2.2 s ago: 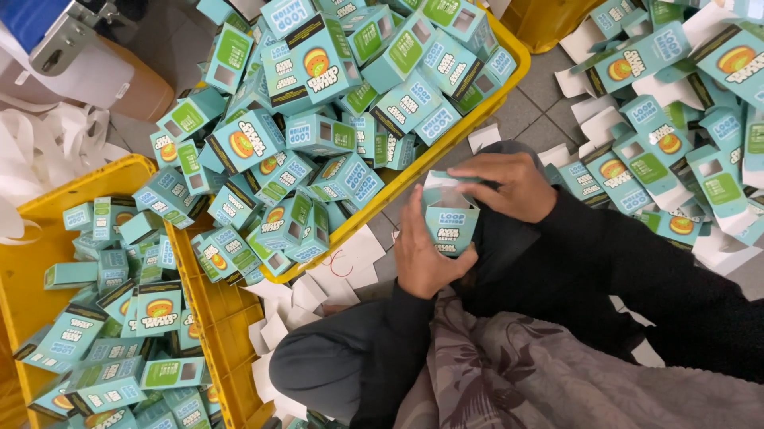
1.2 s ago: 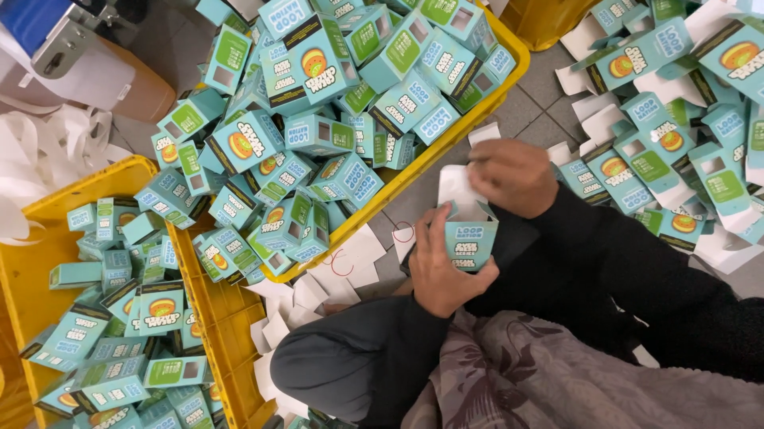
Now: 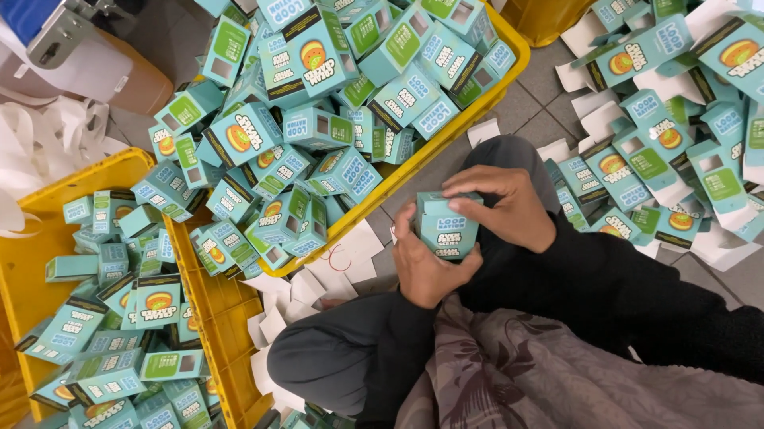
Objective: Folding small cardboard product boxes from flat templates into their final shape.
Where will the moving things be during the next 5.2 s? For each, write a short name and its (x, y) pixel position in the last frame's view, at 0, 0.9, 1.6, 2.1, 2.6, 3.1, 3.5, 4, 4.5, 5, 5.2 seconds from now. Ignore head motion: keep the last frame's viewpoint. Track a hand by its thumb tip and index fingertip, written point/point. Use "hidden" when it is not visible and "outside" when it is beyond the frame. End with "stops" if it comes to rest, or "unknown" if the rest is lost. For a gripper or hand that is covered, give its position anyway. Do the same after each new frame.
teal cardboard product box: (448, 225) (438, 222) (440, 224) (442, 220) (275, 252) (78, 328) stops
white cardboard insert: (358, 244) (358, 244) (358, 244) (358, 244) (358, 244) (358, 244) (358, 244) (358, 244) (397, 234) (400, 227) (401, 229)
left hand: (474, 244)/(414, 204) (475, 237)/(393, 195) (473, 235)/(420, 193) (474, 234)/(424, 199) (286, 257)/(236, 271) (128, 340)/(53, 395) (395, 236)/(378, 223) (397, 234)/(385, 222) (396, 233)/(370, 225) (388, 228)/(357, 211) (386, 228)/(383, 216)
right hand: (451, 203)/(447, 196) (474, 200)/(445, 179) (453, 220)/(448, 197) (455, 215)/(453, 200) (475, 174)/(469, 156) (421, 234)/(411, 226) (399, 238)/(399, 232) (389, 244)/(394, 238) (398, 221)/(402, 217) (628, 172)/(683, 122) (634, 171)/(670, 133)

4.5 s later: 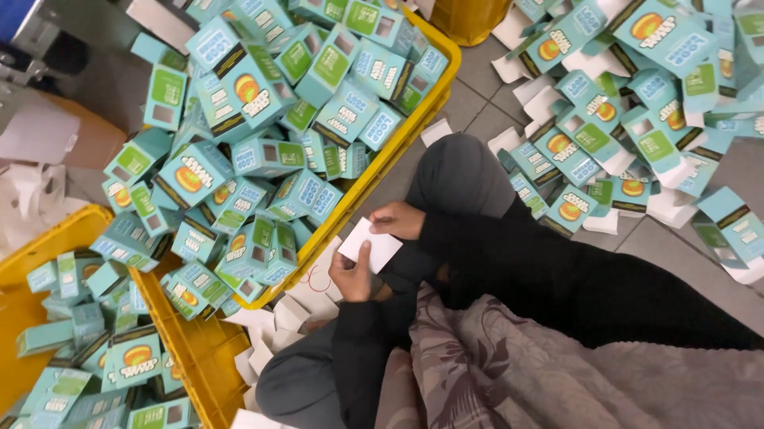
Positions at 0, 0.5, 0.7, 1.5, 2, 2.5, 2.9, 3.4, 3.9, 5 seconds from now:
teal cardboard product box: (590, 101) (590, 101) (601, 103) (420, 236) (440, 226) (459, 209) (442, 204) (427, 220) (428, 229) (419, 232)
white cardboard insert: (370, 245) (373, 238) (373, 240) (376, 212) (405, 211) (447, 170) (417, 175) (402, 174) (384, 185) (361, 192)
left hand: (370, 245)/(344, 241) (362, 241)/(328, 230) (359, 241)/(353, 231) (447, 257)/(423, 229) (481, 248)/(451, 226) (498, 238)/(447, 200) (470, 218)/(417, 188) (460, 237)/(416, 201) (428, 232)/(391, 201) (442, 242)/(369, 206)
right hand: (369, 232)/(373, 228) (580, 152)/(619, 98) (586, 149)/(611, 109) (445, 230)/(424, 212) (468, 210)/(464, 180) (470, 226)/(462, 166) (443, 223)/(450, 167) (463, 224)/(455, 178) (432, 212)/(421, 188) (433, 224)/(427, 172)

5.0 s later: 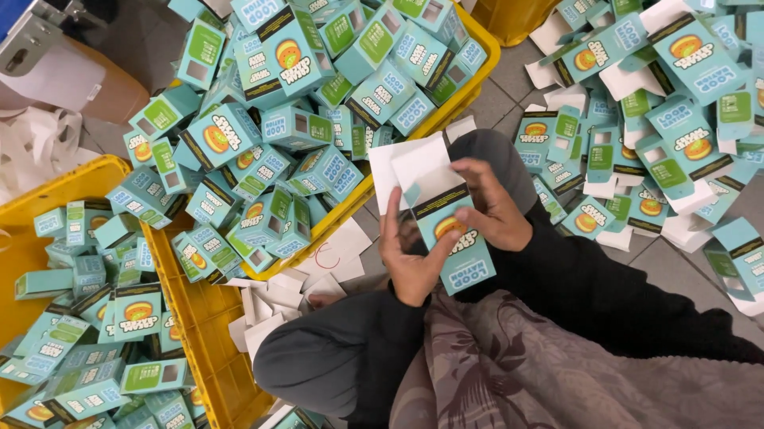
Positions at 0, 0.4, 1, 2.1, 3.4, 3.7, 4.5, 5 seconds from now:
teal cardboard product box: (443, 220) (450, 236) (442, 222) (441, 222) (443, 246) (442, 246) (420, 238) (419, 218)
white cardboard insert: (388, 174) (401, 188) hidden (365, 261) stops
left hand: (461, 235)/(391, 190) (464, 241)/(412, 201) (455, 231)/(403, 190) (475, 235)/(396, 189) (454, 236)/(421, 226) (452, 236)/(421, 230) (387, 206)/(397, 201) (457, 248)/(406, 207)
right hand: (454, 216)/(455, 164) (460, 217)/(453, 198) (448, 209)/(460, 143) (456, 202)/(447, 190) (459, 225)/(449, 205) (457, 225)/(450, 212) (440, 221)/(406, 210) (446, 250)/(438, 175)

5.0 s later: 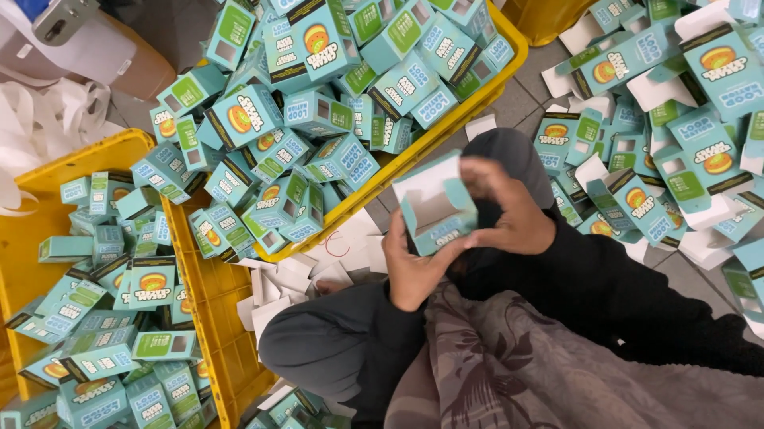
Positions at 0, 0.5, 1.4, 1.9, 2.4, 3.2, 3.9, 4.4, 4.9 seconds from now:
teal cardboard product box: (437, 212) (437, 226) (438, 228) (317, 207) (329, 214) (351, 213) (372, 215) (394, 216) (397, 214)
white cardboard insert: (377, 253) (377, 253) (377, 253) (377, 253) (382, 235) (503, 157) (491, 166) (402, 210) hidden
left hand: (473, 244)/(425, 200) (459, 262)/(432, 216) (460, 265)/(431, 219) (349, 219)/(310, 205) (360, 225)/(322, 211) (378, 226)/(344, 205) (397, 229)/(363, 206) (411, 230)/(380, 210) (400, 221)/(385, 209)
right hand: (462, 246)/(459, 170) (477, 221)/(474, 211) (466, 212)/(466, 205) (396, 226)/(396, 215) (398, 225)/(399, 216) (512, 175)/(514, 173) (508, 174)/(500, 161) (430, 218)/(410, 212) (411, 221)/(403, 217)

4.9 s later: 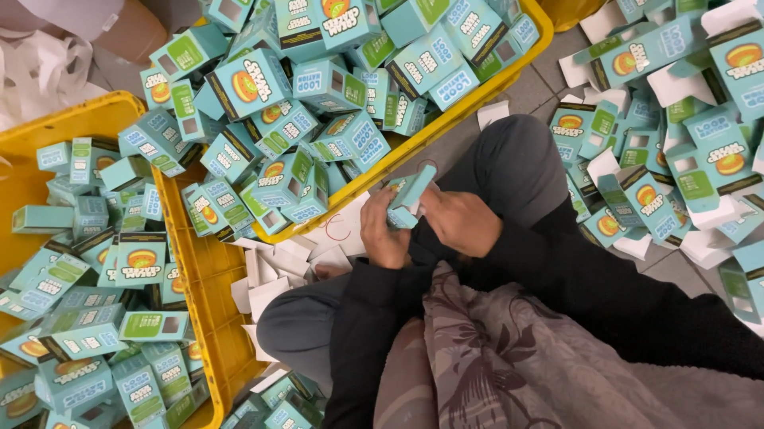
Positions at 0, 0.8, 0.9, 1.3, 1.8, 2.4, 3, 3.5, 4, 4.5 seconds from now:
teal cardboard product box: (408, 198) (419, 201) (418, 201) (413, 202) (410, 210) (439, 235) (445, 242) (439, 217) stops
left hand: (410, 206)/(397, 192) (410, 202)/(403, 195) (412, 204)/(403, 194) (428, 213)/(396, 190) (426, 217)/(396, 197) (468, 264)/(400, 214) (461, 259)/(427, 218) (474, 235)/(388, 195) (477, 233)/(389, 195) (469, 232)/(389, 190)
right hand: (424, 207)/(415, 201) (420, 207)/(422, 214) (419, 208)/(419, 215) (439, 209)/(410, 194) (421, 238)/(409, 209) (469, 257)/(458, 191) (468, 245)/(470, 234) (452, 213)/(450, 165) (453, 194)/(445, 182) (452, 198)/(439, 190)

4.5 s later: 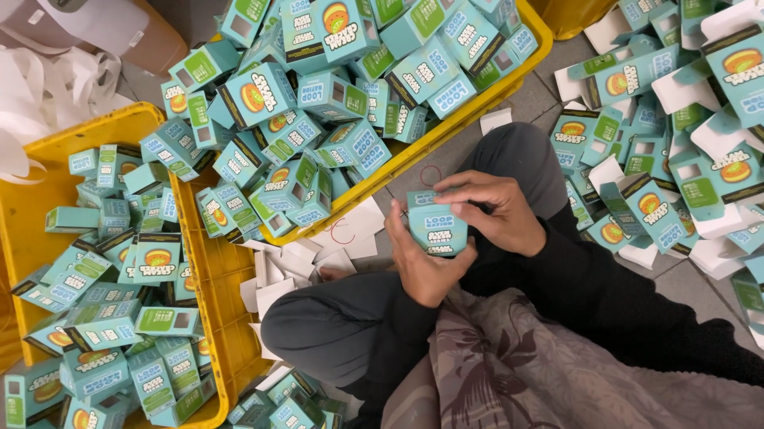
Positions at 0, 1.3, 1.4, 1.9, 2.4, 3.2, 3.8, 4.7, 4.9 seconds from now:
teal cardboard product box: (438, 224) (427, 224) (426, 225) (415, 223) (423, 221) (423, 226) (422, 217) (28, 317) (92, 252)
left hand: (469, 240)/(391, 198) (463, 228)/(373, 221) (461, 229)/(371, 224) (446, 230)/(376, 196) (403, 210)/(390, 199) (399, 206)/(423, 208) (427, 228)/(390, 222) (12, 323)/outside (144, 259)/(89, 276)
right hand: (451, 207)/(438, 199) (410, 226)/(404, 218) (408, 226)/(402, 222) (430, 204)/(426, 190) (451, 184)/(432, 163) (438, 191)/(407, 194) (446, 231)/(442, 195) (471, 218)/(462, 201) (471, 219)/(462, 208)

